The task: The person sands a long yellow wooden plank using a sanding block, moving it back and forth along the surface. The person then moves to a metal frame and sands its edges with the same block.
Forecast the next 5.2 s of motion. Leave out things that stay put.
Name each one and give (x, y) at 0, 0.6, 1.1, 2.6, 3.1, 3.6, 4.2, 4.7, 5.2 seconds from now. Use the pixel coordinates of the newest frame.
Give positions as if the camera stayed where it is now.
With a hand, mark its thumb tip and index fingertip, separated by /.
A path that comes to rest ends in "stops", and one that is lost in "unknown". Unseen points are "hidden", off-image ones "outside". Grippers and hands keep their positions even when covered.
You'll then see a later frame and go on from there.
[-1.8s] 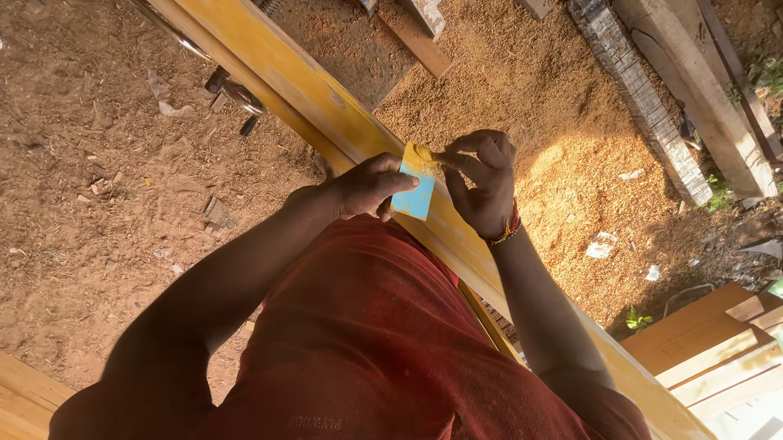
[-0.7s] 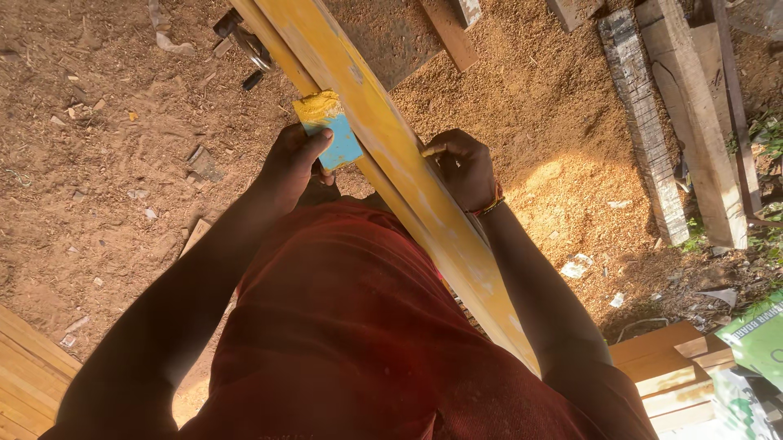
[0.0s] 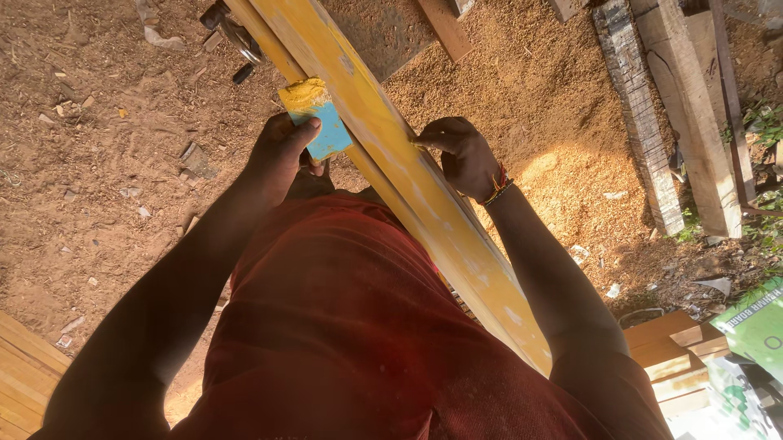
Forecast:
blue scraper with yellow putty: (316, 120) (324, 118) (330, 115) (314, 125) (299, 105) (298, 100) (296, 94) (296, 101) (289, 103)
left hand: (316, 121)/(326, 136) (323, 119)/(334, 134) (330, 118)/(341, 133) (314, 128)/(323, 141) (301, 109)/(311, 119) (296, 100)/(312, 99) (295, 97)/(309, 98) (297, 104)/(310, 117) (287, 107)/(303, 117)
right hand: (448, 150)/(417, 142) (459, 167)/(426, 160) (468, 178)/(435, 169) (454, 162)/(423, 150) (451, 174)/(427, 156) (459, 187)/(433, 166) (464, 188)/(444, 170) (468, 188)/(441, 177) (460, 177)/(432, 172)

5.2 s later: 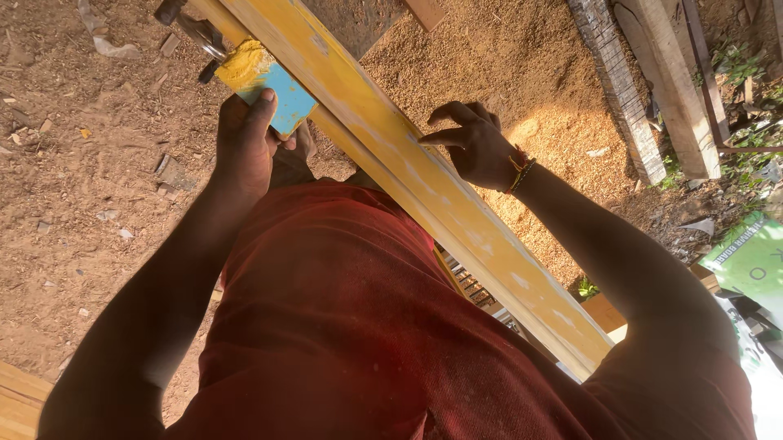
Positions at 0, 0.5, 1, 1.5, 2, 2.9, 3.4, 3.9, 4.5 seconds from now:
blue scraper with yellow putty: (268, 88) (263, 87) (271, 95) (289, 98) (280, 100) (260, 77) (297, 63) (316, 73) (360, 89)
left hand: (267, 93)/(284, 102) (261, 87)/(278, 95) (270, 100)/(286, 108) (288, 103)/(300, 107) (283, 103)/(296, 113) (257, 82)/(278, 87) (297, 72)/(315, 85) (311, 82)/(328, 95) (359, 99)/(362, 111)
right hand: (452, 147)/(423, 146) (469, 170)/(435, 153) (455, 165)/(438, 149) (419, 147)/(405, 101) (446, 134)/(414, 108) (438, 160)/(421, 126) (380, 122)/(390, 38) (390, 105)/(394, 50) (452, 185)/(448, 133)

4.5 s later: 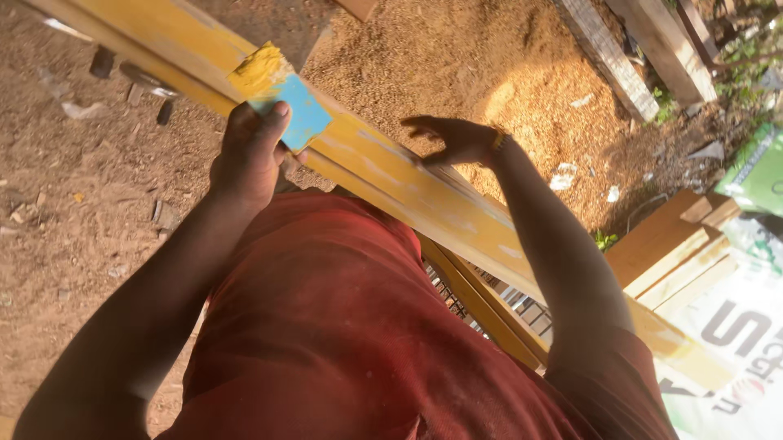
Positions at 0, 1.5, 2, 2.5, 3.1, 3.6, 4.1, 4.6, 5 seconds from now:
blue scraper with yellow putty: (281, 98) (471, 247) (507, 218) (535, 238) (416, 216) (468, 297) (553, 331) (636, 314) (646, 305)
left hand: (280, 108)/(293, 119) (426, 240)/(411, 221) (409, 217)/(406, 204) (406, 214)/(405, 204) (444, 184)/(465, 170) (484, 234)/(511, 203) (518, 250)/(543, 212) (570, 251)/(576, 234) (574, 246)/(586, 228)
right hand: (417, 171)/(404, 119) (476, 263)/(485, 244) (489, 239)/(505, 221) (532, 245)/(533, 244) (427, 223)/(421, 227) (476, 313)/(468, 297) (550, 344)/(554, 326) (621, 330)/(637, 316) (633, 322)/(647, 307)

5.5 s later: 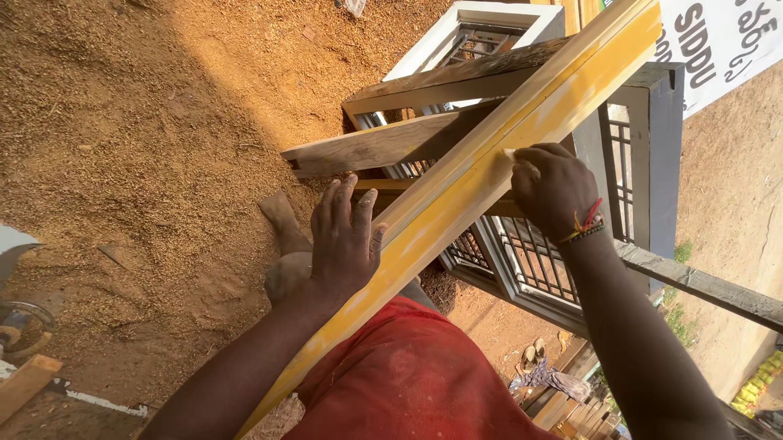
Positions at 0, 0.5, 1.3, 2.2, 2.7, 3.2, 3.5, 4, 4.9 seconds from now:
blue scraper with yellow putty: (510, 158) (467, 219) (553, 121) (531, 138) (537, 147) (451, 231) (452, 273) (522, 261) (502, 242)
long yellow wooden plank: (312, 342) (312, 342) (312, 342) (312, 342) (312, 342) (312, 342) (312, 342) (326, 316) (292, 358)
left hand: (382, 226)/(368, 190) (382, 227)/(374, 191) (377, 227)/(377, 191) (379, 229)/(367, 184) (376, 227)/(371, 186) (377, 229)/(378, 190) (374, 225)/(374, 190) (414, 232)/(399, 197) (450, 250)/(410, 200)
right hand: (510, 166)/(509, 164) (480, 223)/(462, 216) (561, 127)/(557, 121) (543, 161)/(533, 141) (551, 142)/(546, 140) (465, 229)/(470, 237) (469, 277)/(454, 264) (535, 267)/(518, 255) (516, 248)/(498, 238)

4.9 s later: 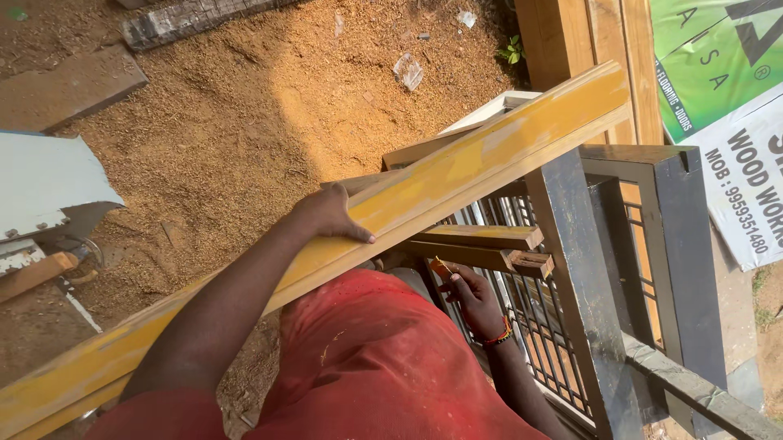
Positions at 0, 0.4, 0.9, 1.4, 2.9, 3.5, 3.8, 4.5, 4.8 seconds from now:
blue scraper with yellow putty: (442, 269) (443, 264) (457, 258) (452, 255) (445, 208) (304, 290) (264, 386) outside outside
long yellow wooden plank: (214, 312) (230, 298) (240, 296) (229, 283) (141, 315) stops
left hand: (369, 246)/(356, 203) (379, 261)/(343, 199) (376, 256)/(340, 206) (374, 242)/(351, 171) (244, 338)/(214, 312) (200, 357)/(178, 328) (175, 388)/(125, 362) outside outside
right hand: (454, 277)/(441, 265) (454, 273)/(444, 260) (466, 270)/(457, 256) (461, 271)/(455, 255) (445, 224)/(455, 225) (307, 287)/(317, 285) (263, 386)/(261, 382) outside/(188, 423) outside

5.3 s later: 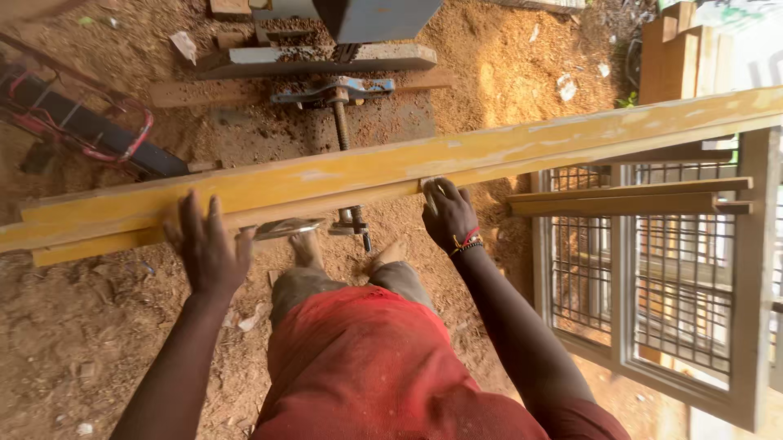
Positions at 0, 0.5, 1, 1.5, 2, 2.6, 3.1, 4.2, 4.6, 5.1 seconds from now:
blue scraper with yellow putty: (428, 183) (457, 181) (376, 209) (350, 296) (317, 246) (202, 247) (243, 252) (144, 333) (35, 302) (38, 271)
left hand: (247, 230)/(211, 200) (282, 192)/(259, 156) (297, 197)/(271, 155) (174, 245)/(122, 203) (132, 249)/(82, 205) (123, 206)/(136, 176) (163, 263)/(190, 244) outside outside outside
right hand: (427, 207)/(424, 188) (457, 171)/(462, 185) (384, 209)/(378, 215) (362, 302)/(355, 284) (316, 261)/(323, 233) (192, 258)/(208, 227) (220, 267)/(250, 243) (124, 359)/(153, 329) (34, 312)/(32, 284) (0, 289)/(25, 264)

